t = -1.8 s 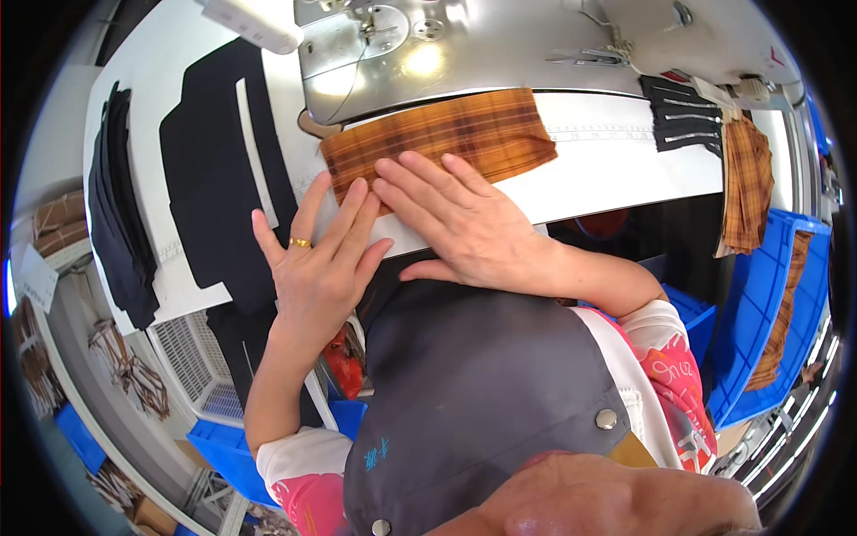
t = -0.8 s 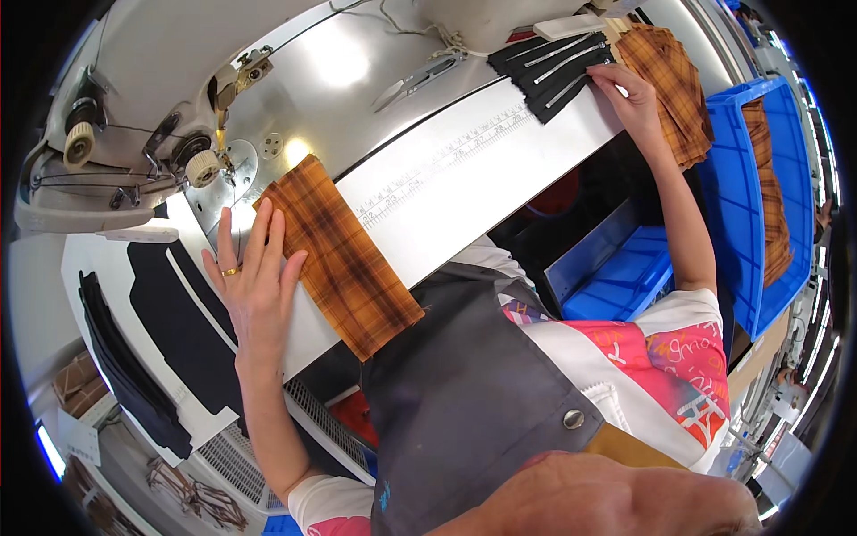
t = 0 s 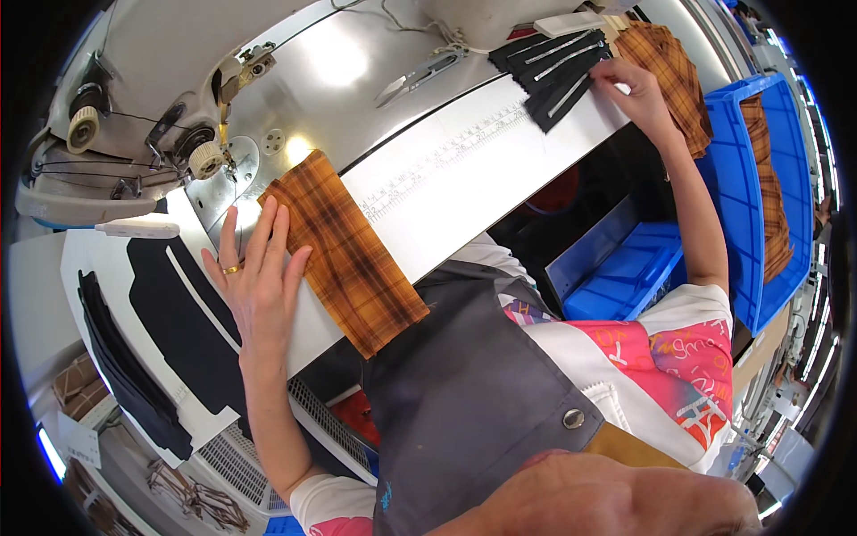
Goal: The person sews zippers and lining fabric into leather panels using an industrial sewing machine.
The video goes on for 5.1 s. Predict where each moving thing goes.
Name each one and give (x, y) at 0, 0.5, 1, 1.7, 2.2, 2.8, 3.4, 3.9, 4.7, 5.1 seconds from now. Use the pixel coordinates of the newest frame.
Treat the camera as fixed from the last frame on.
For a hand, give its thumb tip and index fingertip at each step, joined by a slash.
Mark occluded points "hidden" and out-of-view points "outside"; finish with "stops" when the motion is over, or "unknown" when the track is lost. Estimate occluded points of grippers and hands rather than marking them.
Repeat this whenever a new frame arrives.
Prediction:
orange plaid lining fabric: (345, 253) (346, 251) (370, 268) (357, 244) (359, 244) (344, 229) (331, 199) (368, 249) (361, 236) (361, 232)
black zipper with silver teeth: (566, 95) (603, 81) (316, 275) (299, 258) (304, 261) (309, 269) (311, 263) (314, 259) stops
black leather panel with slot: (185, 319) (185, 319) (185, 319) (185, 319) (185, 319) (185, 319) (185, 319) (185, 319) (197, 330) (201, 332)
left hand: (302, 251)/(280, 209) (303, 248)/(281, 207) (297, 252)/(287, 212) (289, 233)/(281, 215) (277, 231)/(276, 209) (273, 218)/(276, 197) (318, 246)/(280, 195) (323, 249)/(281, 202) (275, 387)/(246, 358) (267, 390)/(249, 361)
right hand: (603, 73)/(597, 64) (636, 57)/(628, 46) (335, 243)/(303, 235) (323, 207)/(309, 204) (326, 205)/(309, 203) (379, 286)/(363, 281) (356, 259)/(324, 243) (331, 226)/(293, 192) (331, 211)/(295, 187) (329, 208)/(295, 183)

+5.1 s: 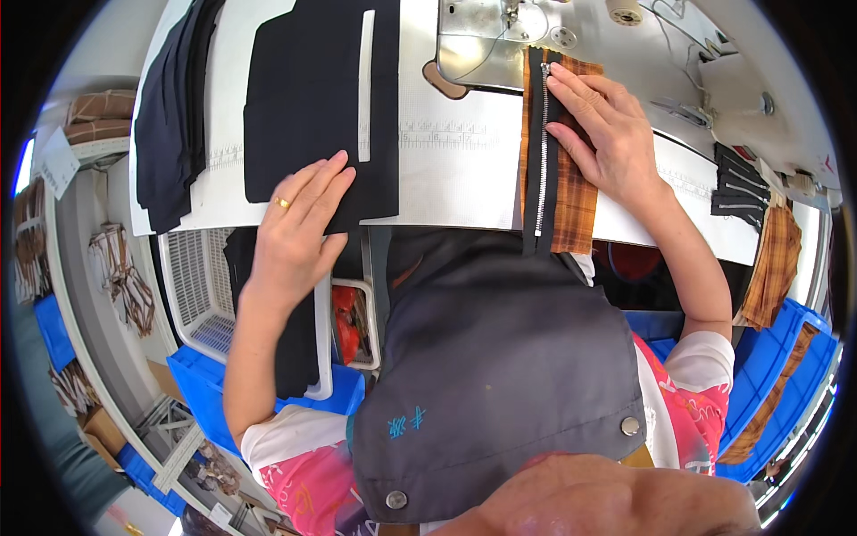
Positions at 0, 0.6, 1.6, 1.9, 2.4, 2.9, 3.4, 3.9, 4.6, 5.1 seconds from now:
orange plaid lining fabric: (568, 163) (613, 179) (574, 176) (577, 173) (578, 176) (576, 174) (573, 177) (574, 174) (578, 144) (577, 148)
black zipper with silver teeth: (544, 150) (593, 166) (529, 133) stops
black leather panel with slot: (323, 110) (448, 158) (463, 136) (468, 139) (468, 142) (467, 138) (469, 148) stops
left hand: (336, 219)/(354, 176) (466, 260)/(484, 240) (474, 250)/(515, 216) (498, 253)/(515, 222) (494, 273)/(510, 235) (506, 273)/(508, 232) (516, 100)/(527, 72) (520, 92)/(529, 64) (521, 101)/(523, 71) (521, 101)/(527, 68)
right hand: (554, 123)/(556, 81) (605, 146)/(615, 105) (548, 106)/(540, 65) (552, 103)/(540, 62) (554, 104)/(540, 63) (548, 104)/(546, 60) (547, 111)/(545, 69) (547, 109)/(545, 71) (557, 58)/(553, 42) (550, 88)/(551, 62)

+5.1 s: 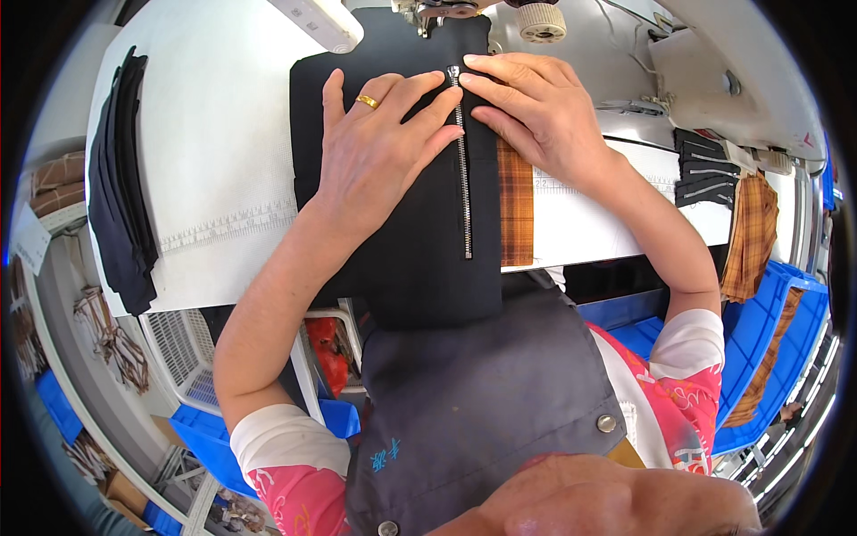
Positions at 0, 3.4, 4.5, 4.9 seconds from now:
orange plaid lining fabric: (516, 174) (499, 124) (501, 134) (501, 134)
black zipper with silver teeth: (463, 166) (450, 128) stops
black leather panel with slot: (408, 181) (400, 154) stops
left hand: (448, 133)/(449, 95) (434, 96)/(435, 60) (433, 103)/(435, 65) (436, 105)/(433, 64)

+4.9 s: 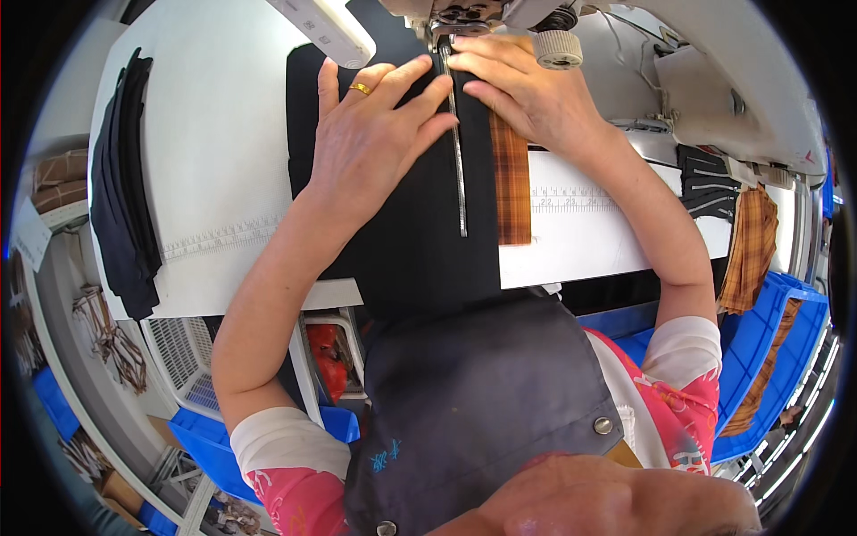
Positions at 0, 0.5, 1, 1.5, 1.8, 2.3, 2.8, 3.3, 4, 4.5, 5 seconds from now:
orange plaid lining fabric: (510, 155) (511, 144) (512, 142) (511, 150) (511, 150) (506, 133) (499, 146) (503, 155) (510, 133) (510, 133) (506, 125)
black zipper with silver teeth: (457, 142) (457, 134) (455, 127) stops
black leather panel with slot: (406, 167) (407, 159) (407, 156) (399, 145) (394, 144) (405, 116) (432, 137) (432, 158) (392, 148) stops
left hand: (443, 120)/(441, 78) (442, 108)/(440, 72) (440, 105)/(439, 69) (435, 155)/(429, 95) (460, 283)/(446, 225) (427, 166)/(436, 141) (366, 181)/(389, 155) (383, 183)/(419, 147) (426, 261)/(441, 225) (431, 267)/(452, 224) (445, 284)/(446, 228)
right hand: (473, 86)/(458, 58) (473, 79)/(459, 51) (478, 76)/(452, 44) (503, 111)/(479, 79) (511, 237)/(496, 229) (479, 234)/(463, 220) (475, 222)/(468, 214) (476, 232)/(467, 222) (466, 289)/(463, 267) (470, 291)/(471, 269) (492, 228)/(473, 199)

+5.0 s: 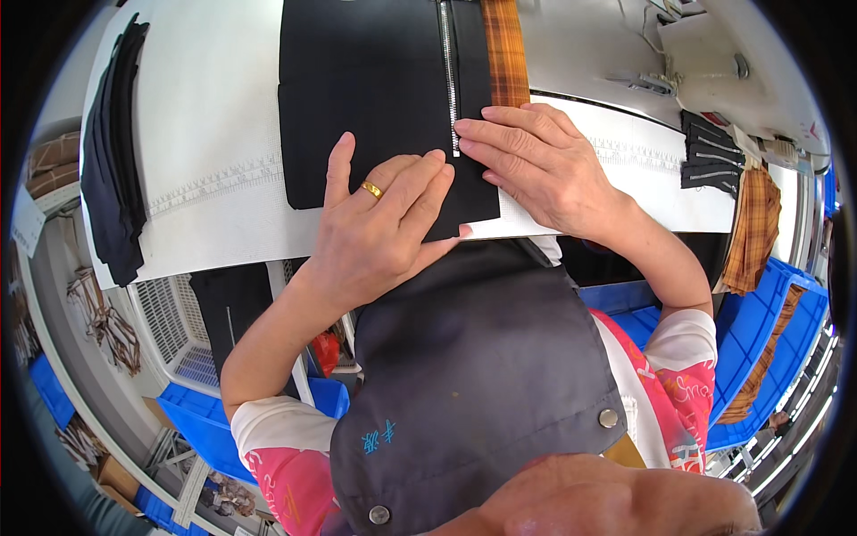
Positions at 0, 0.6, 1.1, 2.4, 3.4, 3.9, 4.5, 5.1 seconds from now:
orange plaid lining fabric: (506, 70) (506, 65) (507, 60) (502, 24) (503, 8) hidden hidden hidden
black zipper with silver teeth: (449, 70) (449, 56) (449, 51) (445, 19) (445, 15) stops
black leather panel with slot: (386, 91) (384, 57) (384, 51) (382, 19) outside stops
left hand: (440, 236)/(442, 172) (428, 111)/(440, 73) (437, 114)/(441, 67) (426, 67)/(433, 32) (440, 67)/(436, 30) (441, 68)/(440, 30) (422, 73)/(433, 39) (412, 72)/(435, 39)
right hand: (490, 176)/(471, 142) (484, 190)/(461, 153) (483, 184)/(461, 144) (474, 115)/(451, 72) (479, 48)/(474, 21) (478, 36)/(460, 12) (471, 38)/(456, 17) (487, 21)/(465, 3)

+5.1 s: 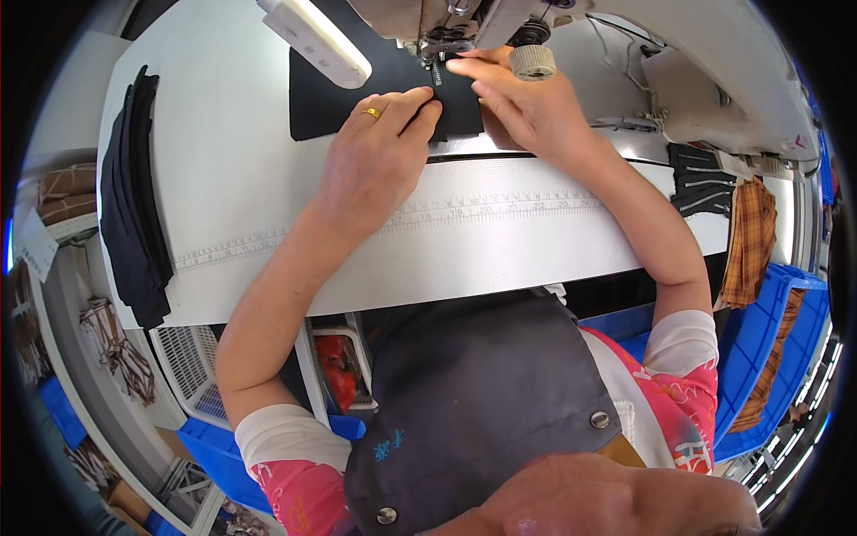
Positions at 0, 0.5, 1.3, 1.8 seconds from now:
black zipper with silver teeth: (437, 72) hidden hidden (516, 61)
black leather panel with slot: (386, 64) (386, 57) (384, 54) (490, 57)
left hand: (414, 139)/(433, 108) (407, 130)/(437, 92) (400, 119)/(431, 82) (401, 106)/(420, 77)
right hand: (480, 84)/(458, 67) (463, 99)/(449, 80) (461, 93)/(449, 72) (469, 165)/(473, 130)

